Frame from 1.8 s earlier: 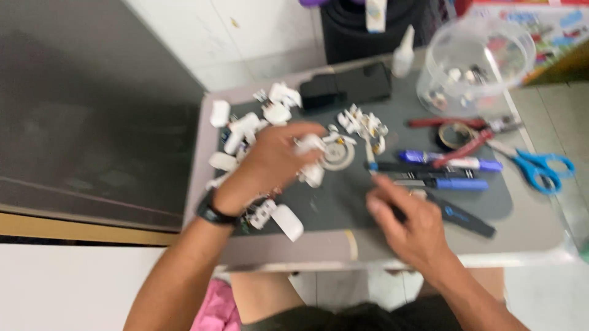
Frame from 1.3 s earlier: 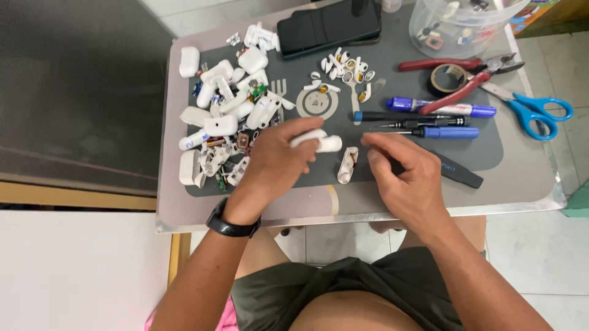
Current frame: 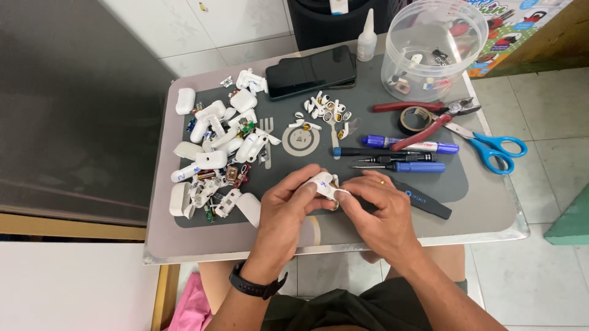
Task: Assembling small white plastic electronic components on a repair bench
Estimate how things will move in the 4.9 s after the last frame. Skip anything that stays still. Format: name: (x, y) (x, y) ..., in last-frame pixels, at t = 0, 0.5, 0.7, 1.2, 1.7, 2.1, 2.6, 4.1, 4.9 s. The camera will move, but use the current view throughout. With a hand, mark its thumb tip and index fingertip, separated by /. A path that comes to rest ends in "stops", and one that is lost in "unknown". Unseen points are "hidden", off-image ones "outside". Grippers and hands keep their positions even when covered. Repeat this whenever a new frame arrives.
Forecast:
white case lid shell marked with a plus: (328, 190) (349, 176) (328, 192) (313, 192) (330, 201) (321, 206) hidden (331, 208) (325, 209)
white case lid shell marked with a dash: (315, 182) (305, 187) (308, 189) (303, 189) hidden hidden hidden (315, 193) (310, 197)
white molded inner lid insert: (335, 193) (335, 193) (335, 193) (332, 186) (348, 177) (342, 192) (335, 202) (336, 191) (333, 190)
small silver metal hinge: (226, 82) (226, 82) (226, 82) (226, 82) (226, 82) (226, 82) (226, 82) (226, 82) (206, 84)
left hand: (314, 187)/(317, 168) (290, 181)/(303, 166) (305, 187)/(312, 170) (303, 192)/(302, 179) (315, 196)/(322, 183) (327, 208)/(321, 182) (334, 211)/(326, 194) (329, 212)/(321, 185) (211, 82)/(217, 90)
right hand: (337, 193)/(337, 192) (355, 183)/(353, 181) (339, 194)/(340, 194) (329, 195)/(333, 190) (349, 196)/(350, 188) (343, 195)/(339, 191) (344, 193)/(337, 197) (355, 192)/(353, 189) (368, 198)/(363, 193)

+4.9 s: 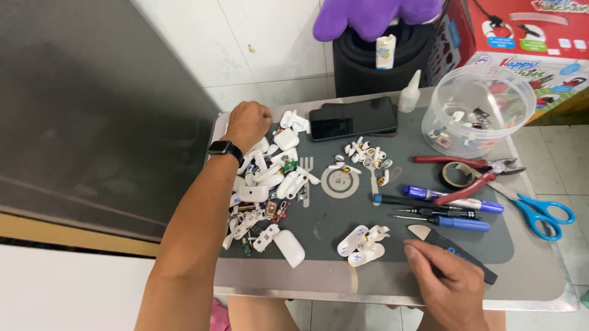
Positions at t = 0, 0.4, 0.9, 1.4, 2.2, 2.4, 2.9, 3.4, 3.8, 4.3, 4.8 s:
small silver metal hinge: (263, 127) (255, 132) (268, 176) (298, 193) (336, 192) (342, 198) (349, 202) (356, 202) (362, 201) hidden hidden
left hand: (260, 120)/(264, 127) (246, 128)/(252, 128) (256, 172)/(263, 169) (288, 189)/(288, 197) (331, 201)/(332, 175) (350, 207)/(343, 176) (346, 205)/(351, 181) (349, 207)/(371, 200) (347, 211)/(383, 198) (349, 211)/(381, 180) (382, 241)/(424, 204)
right hand: (413, 250)/(408, 245) (420, 246)/(415, 242) (421, 248)/(414, 243) (419, 250)/(412, 246) (419, 252)/(411, 249) (418, 253)/(410, 250) (418, 253)/(410, 249) (419, 253)/(409, 250) (419, 253)/(409, 250) (418, 253)/(409, 250) (426, 238)/(408, 228)

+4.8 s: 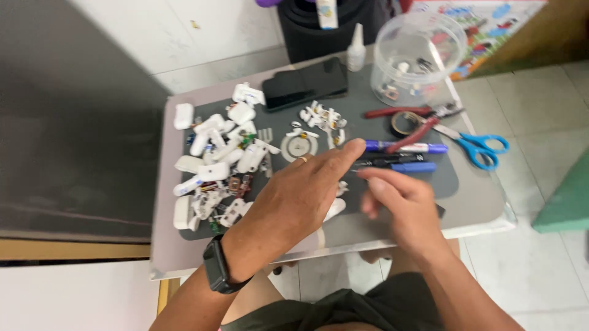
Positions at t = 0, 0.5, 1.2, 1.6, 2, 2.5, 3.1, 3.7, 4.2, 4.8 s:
small silver metal hinge: hidden hidden (377, 195) (378, 193) (391, 188) (421, 194) (407, 234) (417, 204) (393, 184) (403, 195)
left hand: (329, 189)/(359, 146) (368, 193)/(399, 166) (365, 182)/(383, 166) (373, 169)/(382, 158) (381, 193)/(381, 185) (397, 201)/(412, 201) (401, 198)/(411, 192) (397, 185)/(397, 189) (398, 191)/(405, 189) (407, 202)/(414, 194)
right hand: (372, 182)/(358, 178) (372, 185)/(370, 207) (385, 181)/(372, 176) (370, 170)/(360, 163) (416, 158)/(373, 150) (448, 164)/(390, 145) (438, 166)/(402, 154) (460, 141)/(417, 122) (419, 187)/(394, 171) (409, 196)/(406, 185)

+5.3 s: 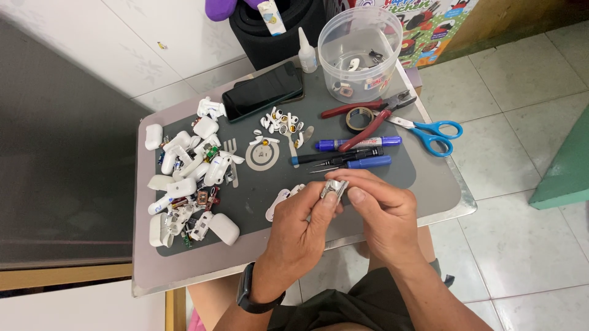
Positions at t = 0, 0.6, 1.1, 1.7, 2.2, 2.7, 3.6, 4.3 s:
white molded inner lid insert: (297, 189) (297, 189) (297, 189) (297, 189) (297, 189) (297, 189) (317, 192) (310, 189)
small silver metal hinge: (334, 189) (342, 190) (337, 186) (338, 193) (342, 207) (246, 176) (299, 190) (290, 188)
left hand: (331, 196)/(340, 203) (330, 196)/(346, 210) (323, 176)/(337, 211) (317, 198)/(338, 180) (340, 209)/(345, 194) (253, 182)/(249, 169) (316, 210)/(308, 199) (293, 231)/(277, 203)
right hand: (350, 191)/(338, 184) (354, 190)/(349, 190) (342, 182)/(331, 175) (346, 188)/(331, 187) (348, 193)/(338, 198) (339, 196)/(332, 197) (359, 198)/(358, 188) (310, 215)/(301, 192)

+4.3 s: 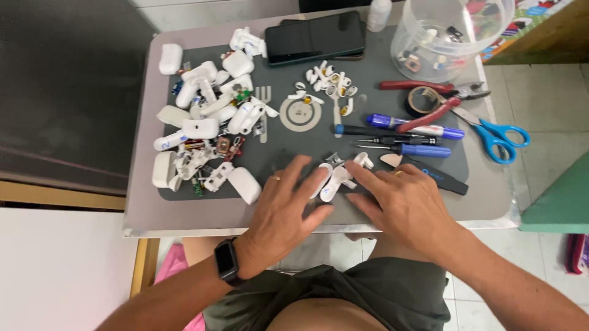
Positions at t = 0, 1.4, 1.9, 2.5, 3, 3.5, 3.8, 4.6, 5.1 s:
white case lid shell marked with a dash: (320, 179) (311, 175) (313, 178) (313, 179) (378, 197) (404, 170) (399, 163) stops
left hand: (329, 206)/(324, 173) (322, 197)/(308, 163) (331, 200)/(309, 161) (309, 187)/(311, 177) (372, 212)/(378, 211) (338, 155)/(327, 139) (335, 158)/(330, 151) (334, 162)/(331, 147) (342, 165)/(338, 153)
right hand: (354, 194)/(353, 166) (387, 178)/(383, 172) (388, 178)/(383, 174) (390, 179)/(384, 176) (381, 200)/(368, 188) (417, 172)/(410, 157) (410, 165)/(402, 152) (419, 165)/(407, 151) (419, 164)/(407, 151)

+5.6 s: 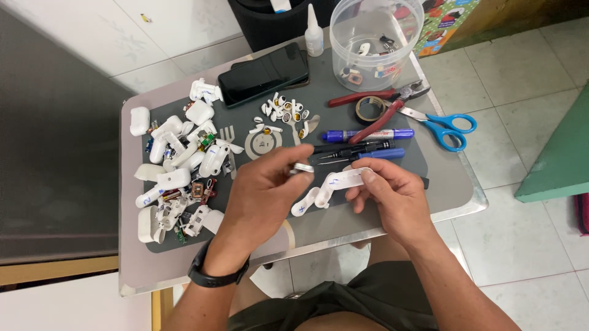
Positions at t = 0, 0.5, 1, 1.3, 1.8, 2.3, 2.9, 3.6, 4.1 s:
small silver metal hinge: (302, 168) (341, 169) (348, 176) hidden hidden hidden hidden hidden hidden
left hand: (302, 176)/(311, 152) (336, 174)/(352, 159) (338, 176)/(357, 169) (340, 184)/(361, 177) (351, 176)/(364, 177) (348, 181)/(367, 177) (348, 189)/(360, 184) (343, 189)/(355, 177) (346, 182)/(353, 181)
right hand: (365, 174)/(354, 164) (367, 174)/(354, 164) (368, 173)/(352, 163) (366, 174)/(349, 166) (365, 176)/(347, 168) (364, 179)/(346, 173) (363, 184)/(346, 177) (353, 191)/(349, 180) (357, 191)/(350, 176)

